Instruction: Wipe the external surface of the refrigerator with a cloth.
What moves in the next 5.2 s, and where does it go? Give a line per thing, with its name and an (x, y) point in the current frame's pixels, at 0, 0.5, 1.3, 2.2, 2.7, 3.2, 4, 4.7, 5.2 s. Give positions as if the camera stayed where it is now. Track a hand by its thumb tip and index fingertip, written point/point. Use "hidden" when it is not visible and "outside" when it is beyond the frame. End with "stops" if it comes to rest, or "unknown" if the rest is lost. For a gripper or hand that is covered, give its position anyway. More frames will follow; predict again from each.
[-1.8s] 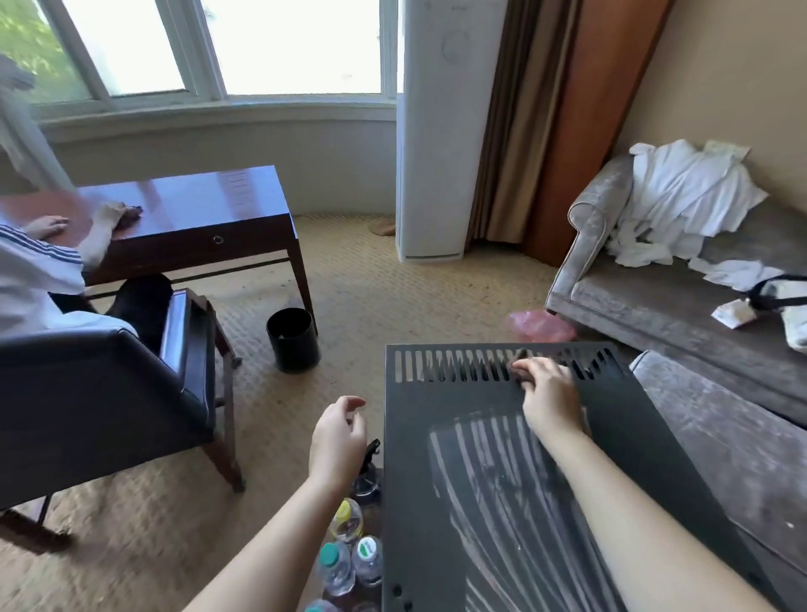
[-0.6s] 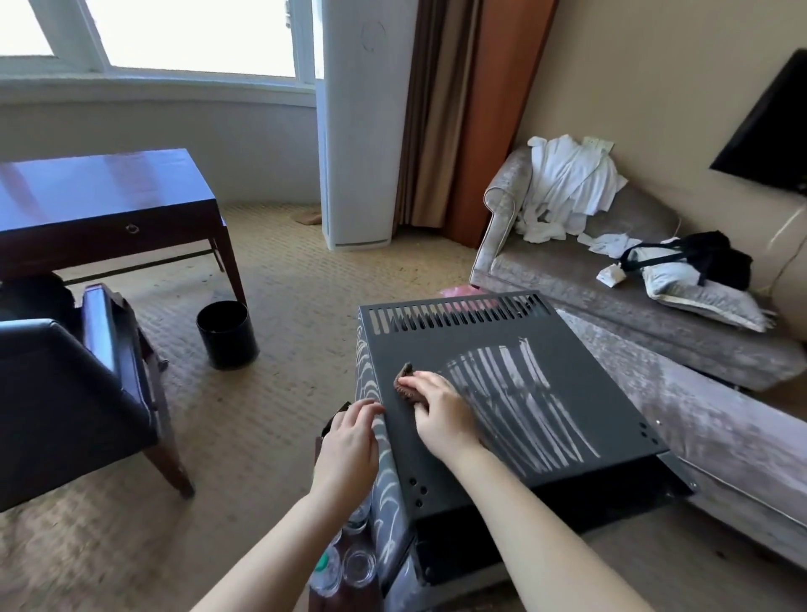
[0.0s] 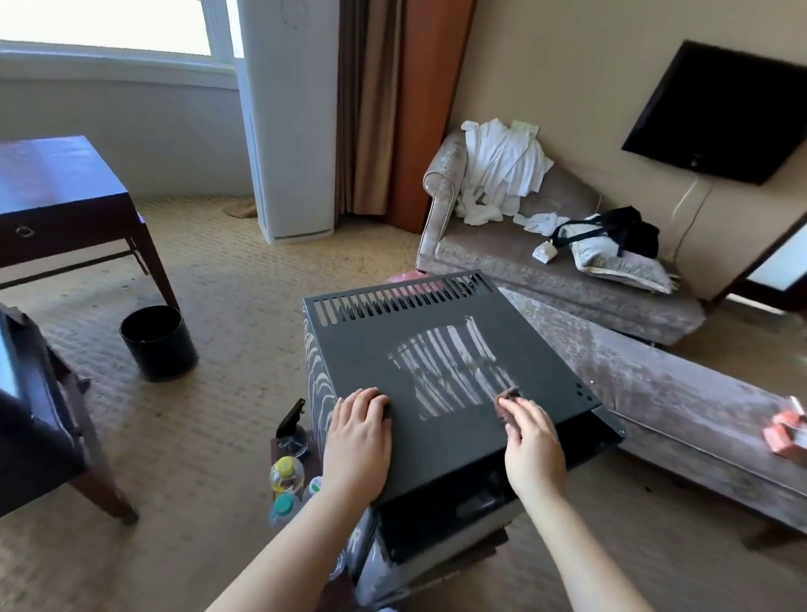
small dark brown cloth: (506, 403) (419, 425) (468, 419) (471, 394) (452, 332) (449, 360) (359, 357) (349, 333) (303, 339)
left hand: (383, 418)/(380, 409) (376, 424)/(377, 407) (393, 409)/(384, 412) (395, 416)/(385, 413) (394, 418)/(385, 414) (379, 419)/(369, 410) (367, 383)/(352, 377) (321, 392)/(320, 389) (260, 380)/(275, 381)
right hand: (511, 429)/(499, 406) (439, 450)/(416, 430) (489, 435)/(466, 421) (495, 407)/(476, 402) (463, 347)/(448, 338) (461, 379)/(446, 364) (367, 372)/(350, 356) (360, 347)/(343, 337) (321, 346)/(300, 344)

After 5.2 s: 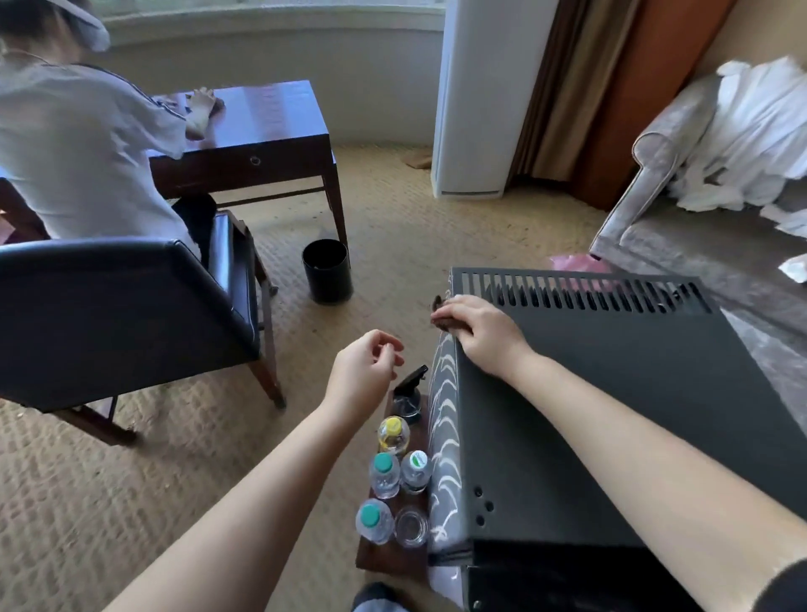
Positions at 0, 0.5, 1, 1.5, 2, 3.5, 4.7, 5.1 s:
small dark brown cloth: (440, 313) (446, 358) (431, 372) outside outside (707, 304) outside (797, 431)
left hand: (386, 346)/(401, 351) (406, 374)/(421, 374) (410, 349)/(422, 343) (609, 431)/(615, 417) (688, 438)/(679, 414) (722, 420)/(685, 413) outside outside
right hand: (457, 326)/(436, 318) (467, 372)/(446, 365) (451, 396)/(427, 385) outside/(796, 463) outside (720, 311)/(703, 305) outside (803, 440)/(798, 432)

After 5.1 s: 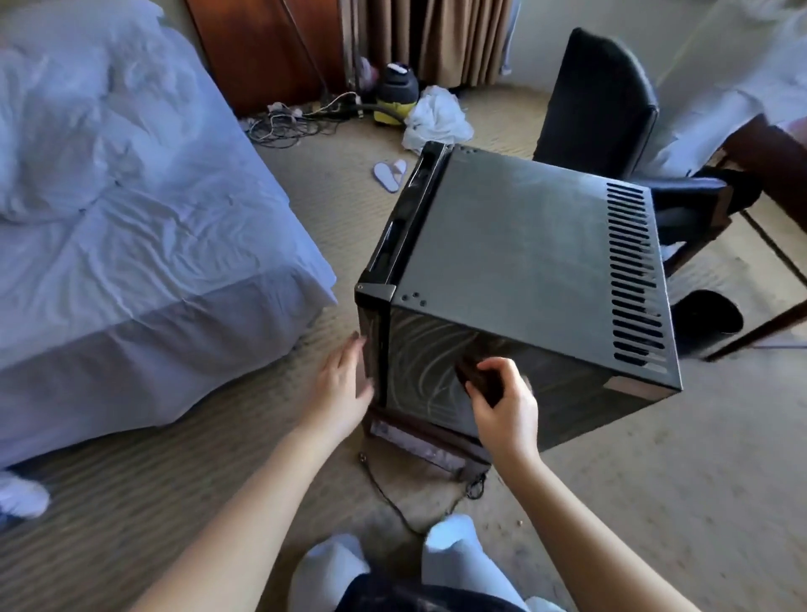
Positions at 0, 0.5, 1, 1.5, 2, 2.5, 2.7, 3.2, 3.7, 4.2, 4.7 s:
small dark brown cloth: (479, 377) (448, 457) (475, 557) (524, 503) (642, 402) (611, 422) (650, 390) (638, 399) (631, 383) (607, 372) (644, 389)
left hand: (367, 380)/(362, 338) (417, 452)/(417, 439) (466, 567)/(456, 551) (450, 446)/(452, 423) (569, 398)/(592, 373) (581, 377)/(591, 353) (582, 376)/(592, 353) (578, 376)/(591, 353) (520, 350)/(527, 327) stops
right hand: (469, 389)/(478, 368) (440, 453)/(450, 442) (474, 560)/(483, 534) (530, 495)/(532, 494) (635, 402)/(648, 389) (587, 431)/(570, 418) (616, 397)/(622, 380) (611, 407)/(615, 398) (600, 390)/(584, 374) (570, 377)/(567, 358) (603, 391)/(605, 376)

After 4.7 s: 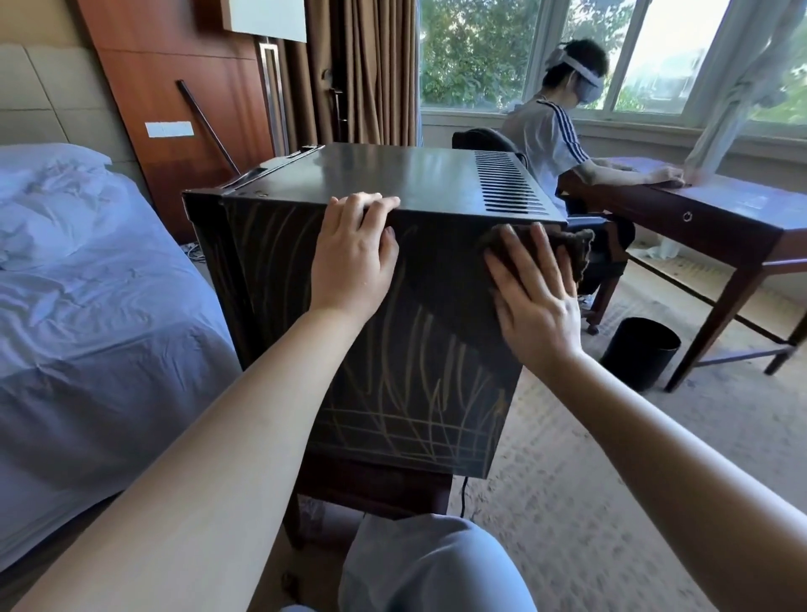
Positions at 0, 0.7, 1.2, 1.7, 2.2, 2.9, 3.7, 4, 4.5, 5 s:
small dark brown cloth: (540, 250) (540, 256) (487, 358) (465, 262) (524, 349) (532, 383) (484, 460) (494, 415) (474, 485) (502, 369)
left hand: (384, 225)/(389, 201) (382, 235)/(386, 200) (375, 254)/(385, 201) (368, 257)/(384, 202) (378, 272)/(383, 208) (421, 466)/(422, 434) (429, 459)/(430, 441) (431, 469)/(431, 456) (426, 473)/(424, 463) (429, 469)/(426, 462)
right hand: (503, 278)/(492, 244) (503, 285)/(491, 250) (478, 383)/(441, 364) (443, 291)/(413, 259) (509, 383)/(472, 371) (543, 393)/(530, 368) (501, 466)/(484, 453) (508, 418)/(498, 408) (486, 503)/(473, 488) (507, 377)/(501, 359)

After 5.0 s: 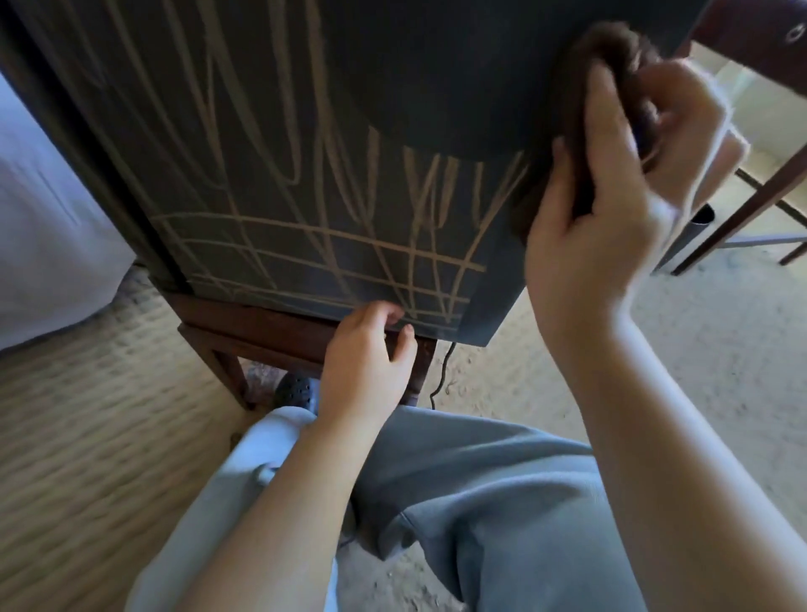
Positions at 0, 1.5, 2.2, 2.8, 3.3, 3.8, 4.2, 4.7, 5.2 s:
small dark brown cloth: (593, 107) (436, 342) (406, 215) (445, 320) (408, 342) (441, 356) (427, 350) (348, 337) (409, 357)
left hand: (403, 327)/(399, 317) (352, 332)/(356, 318) (321, 331)/(324, 314) (326, 357)/(328, 335) (328, 362)/(330, 339) (341, 367)/(345, 348) (331, 366)/(336, 348) (305, 357)/(313, 335) (274, 359)/(283, 345)
right hand: (600, 128)/(600, 76) (430, 383)/(415, 347) (428, 230)/(402, 190) (460, 340)/(438, 309) (376, 342)/(376, 327) (446, 361)/(439, 341) (400, 385)/(399, 350) (319, 345)/(325, 315) (424, 395)/(410, 354)

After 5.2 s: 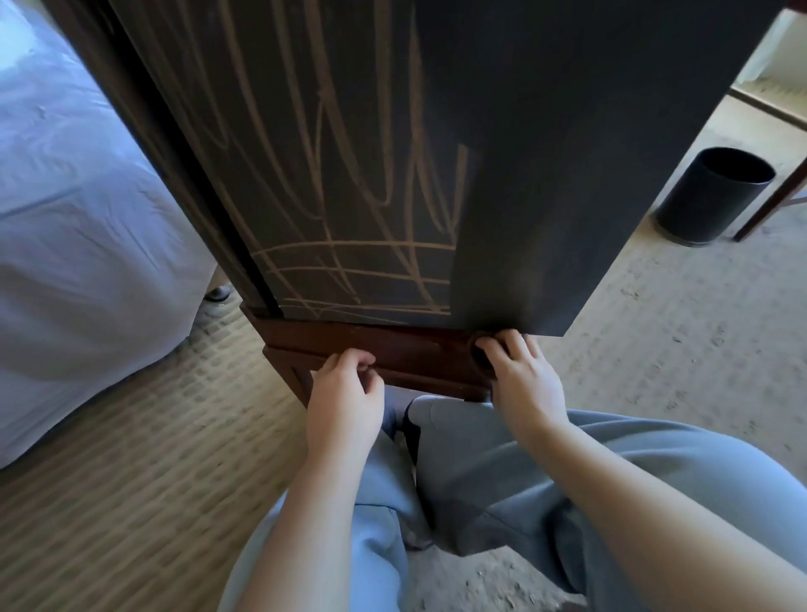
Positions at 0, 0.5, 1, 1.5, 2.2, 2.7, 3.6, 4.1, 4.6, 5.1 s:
small dark brown cloth: (487, 355) (413, 345) (407, 340) (432, 344) (480, 293) (473, 188) (428, 173) (394, 317) (411, 127) outside
left hand: (368, 368)/(373, 355) (337, 368)/(344, 359) (330, 372)/(337, 362) (339, 364)/(346, 355) (362, 365)/(368, 355) (367, 367)/(382, 357) (352, 367)/(358, 351) (342, 359)/(347, 343) (322, 356)/(327, 333) (146, 114)/(166, 80)
right hand: (506, 390)/(487, 352) (429, 391)/(409, 348) (384, 356)/(372, 336) (417, 369)/(414, 371) (463, 322)/(438, 308) (512, 203)/(460, 200) (458, 200)/(411, 172) (412, 333)/(385, 322) (454, 151)/(396, 138) (450, 24)/outside

